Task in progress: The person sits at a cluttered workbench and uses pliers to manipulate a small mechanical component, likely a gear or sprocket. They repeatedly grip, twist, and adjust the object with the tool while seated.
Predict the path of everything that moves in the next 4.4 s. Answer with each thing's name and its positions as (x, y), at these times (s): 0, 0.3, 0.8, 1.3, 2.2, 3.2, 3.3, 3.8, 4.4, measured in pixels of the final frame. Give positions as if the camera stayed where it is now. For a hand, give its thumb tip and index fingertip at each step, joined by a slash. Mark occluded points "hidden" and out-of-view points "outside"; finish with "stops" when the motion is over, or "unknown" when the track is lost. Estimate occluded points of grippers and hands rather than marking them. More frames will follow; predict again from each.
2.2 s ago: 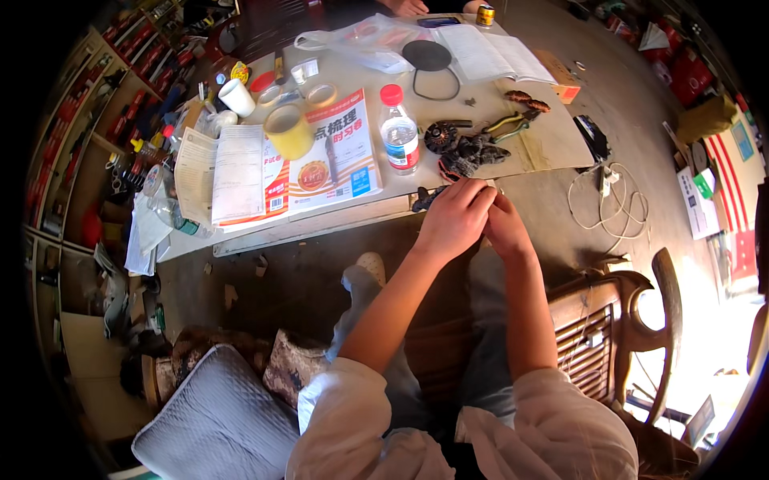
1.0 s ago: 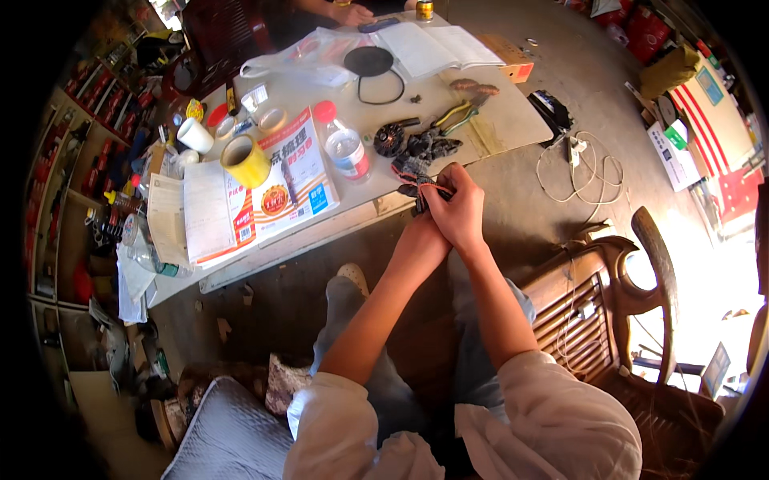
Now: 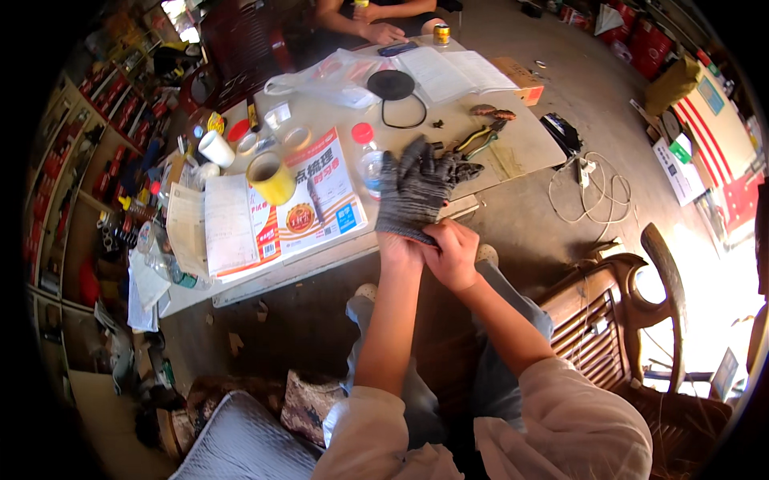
left hand: (389, 180)/(410, 157) (378, 187)/(403, 162) (327, 193)/(359, 160) (348, 185)/(385, 164) (433, 209)/(427, 190) (479, 237)/(483, 210) (475, 235)/(478, 208) (506, 280)/(519, 260) (481, 163)/(476, 141)
right hand: (419, 240)/(429, 232) (408, 269)/(415, 263) (384, 301)/(393, 298) (435, 201)/(429, 198) (438, 214)/(434, 207) (491, 174)/(442, 192) (492, 171)/(438, 190) (480, 172)/(466, 153) (593, 190)/(573, 174)

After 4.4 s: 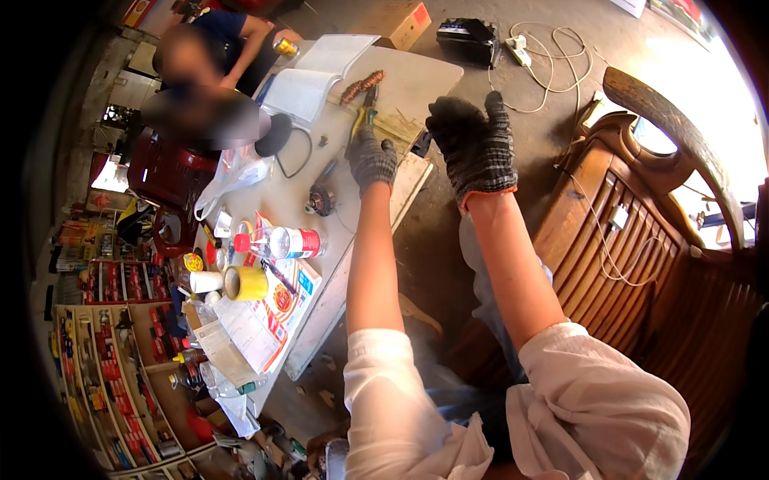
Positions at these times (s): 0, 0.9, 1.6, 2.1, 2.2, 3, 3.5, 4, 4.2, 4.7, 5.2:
green and yellow handled pliers: (367, 115) (420, 113) (479, 105) (387, 240) (387, 248) (395, 238) (412, 200) (410, 192) (415, 178) (468, 153) (438, 169)
round black motor stator with shaft: (321, 199) (321, 199) (321, 199) (321, 199) (321, 199) (321, 199) (321, 199) (321, 199) (321, 199) (327, 184) (327, 184)
left hand: (387, 140)/(367, 124) (424, 172)/(417, 150) (443, 280)/(436, 272) (433, 239)/(426, 226) (439, 236)/(434, 223) (436, 221)/(433, 219) (456, 229)/(454, 220) (408, 261)/(400, 241) (402, 268)/(400, 247) (337, 181)/(320, 169) (345, 187)/(341, 178)
right hand: (498, 94)/(457, 97) (412, 140)/(398, 123) (447, 126)/(439, 116) (376, 284)/(384, 267) (381, 285)/(388, 276) (386, 269)/(388, 277) (396, 216)/(398, 219) (392, 171)/(391, 178) (401, 160)/(400, 173) (449, 133)/(449, 142) (419, 152)/(416, 159)

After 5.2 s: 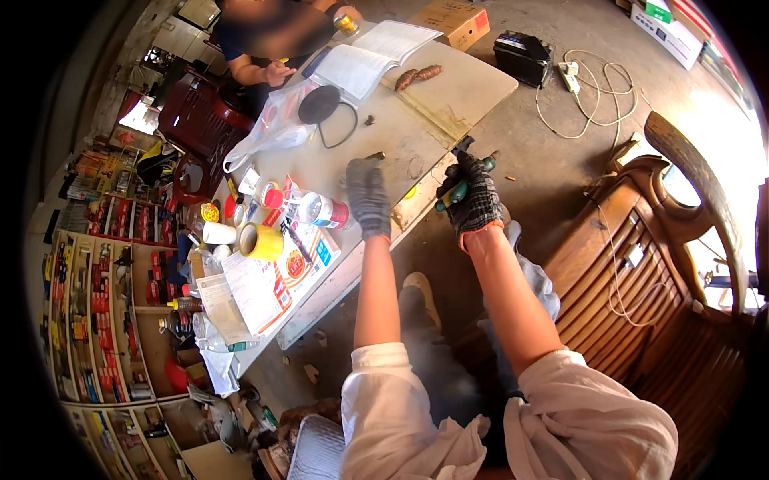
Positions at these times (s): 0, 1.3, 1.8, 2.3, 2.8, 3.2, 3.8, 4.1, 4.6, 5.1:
green and yellow handled pliers: (475, 174) (416, 186) (439, 170) (474, 159) (400, 218) (404, 209) (425, 186) (420, 188) (440, 176) (428, 205)
thin copper wire: hidden (387, 231) (397, 223) (406, 216) (396, 204) (383, 231) (399, 215) (390, 208) (423, 230) (389, 220)
left hand: (380, 174)/(377, 165) (358, 255)/(355, 237) (421, 296)/(421, 272) (393, 259)/(389, 241) (378, 226)/(379, 208) (359, 231)/(359, 218) (375, 234)/(378, 218) (384, 236)/(388, 222) (407, 247)/(414, 237) (361, 233)/(362, 217)
right hand: (460, 155)/(455, 161) (417, 200)/(406, 204) (437, 173)/(422, 168) (452, 167)/(446, 161) (398, 254)/(390, 241) (389, 235)/(386, 220) (405, 205)/(399, 195) (404, 201)/(395, 196) (423, 189)/(411, 181) (395, 227)/(393, 212)

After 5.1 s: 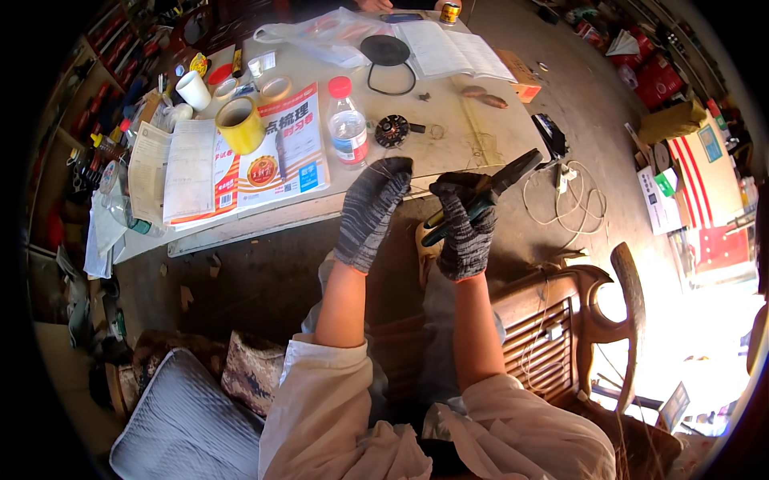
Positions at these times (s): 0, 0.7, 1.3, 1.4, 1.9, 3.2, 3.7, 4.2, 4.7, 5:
green and yellow handled pliers: (484, 198) (403, 219) (378, 227) (377, 226) (383, 226) (381, 226) (367, 225) (477, 193) (489, 190) (478, 187)
thin copper wire: (418, 186) (363, 186) (363, 181) (363, 180) (371, 180) (391, 197) (398, 193) (405, 190) (401, 234) (417, 191)
left hand: (402, 180)/(406, 166) (328, 161)/(337, 150) (337, 166)/(343, 159) (339, 168)/(345, 160) (348, 176)/(352, 163) (366, 172)/(384, 175) (349, 171)/(357, 172) (389, 195)/(380, 190) (393, 205)/(391, 198) (386, 199)/(379, 194)
right hand: (441, 196)/(443, 182) (380, 248)/(383, 210) (363, 258)/(369, 225) (363, 258)/(370, 226) (367, 254)/(374, 224) (367, 254)/(364, 237) (366, 250)/(361, 234) (456, 182)/(448, 179) (476, 191)/(462, 178) (468, 190)/(451, 178)

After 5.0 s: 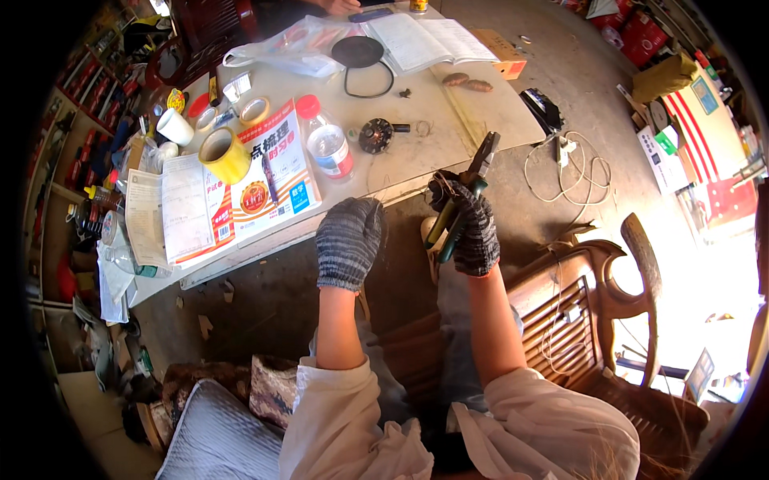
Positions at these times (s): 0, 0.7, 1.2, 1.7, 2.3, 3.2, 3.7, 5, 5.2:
green and yellow handled pliers: (471, 184) (500, 190) (496, 192) (490, 191) (465, 194) (482, 183) (423, 214) (381, 237) (398, 230)
thin copper wire: (408, 197) (356, 241) (483, 183) (477, 184) (437, 198) (412, 187) (358, 228) (403, 212) (375, 190)
left hand: (378, 210)/(371, 205) (317, 202)/(313, 195) (299, 194)/(295, 181) (293, 203)/(253, 188) (400, 217)/(402, 196) (370, 218)/(374, 203) (307, 197)/(300, 185) (357, 199)/(363, 190) (365, 200)/(367, 184)
right hand: (460, 189)/(442, 178) (504, 178)/(503, 177) (508, 180)/(504, 178) (498, 182)/(491, 179) (484, 183)/(470, 181) (462, 186)/(467, 165) (408, 230)/(412, 193) (377, 257)/(370, 253) (384, 249)/(385, 247)

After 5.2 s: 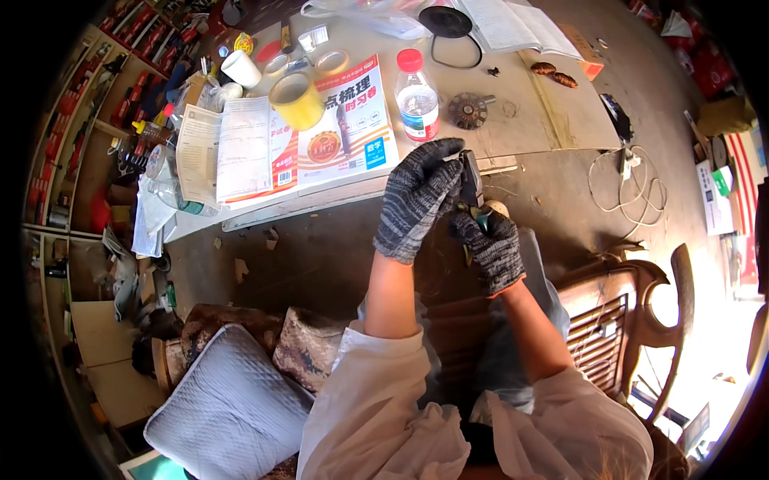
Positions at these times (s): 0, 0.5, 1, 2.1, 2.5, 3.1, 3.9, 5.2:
thin copper wire: (465, 160) (478, 179) (460, 175) (468, 172) stops
left hand: (454, 168)/(457, 152) (433, 185)/(438, 167) (442, 183)/(446, 167) (450, 177)/(455, 167) (453, 177)/(455, 168) (452, 175)/(454, 168) (446, 176)/(449, 168) (453, 180)/(455, 161)
right hand: (457, 222)/(458, 220) (456, 227)/(465, 214) (455, 229)/(460, 213) (457, 226)/(462, 209) (463, 220)/(471, 208) (462, 218)/(474, 213) (454, 243)/(450, 224) (457, 227)/(462, 221)

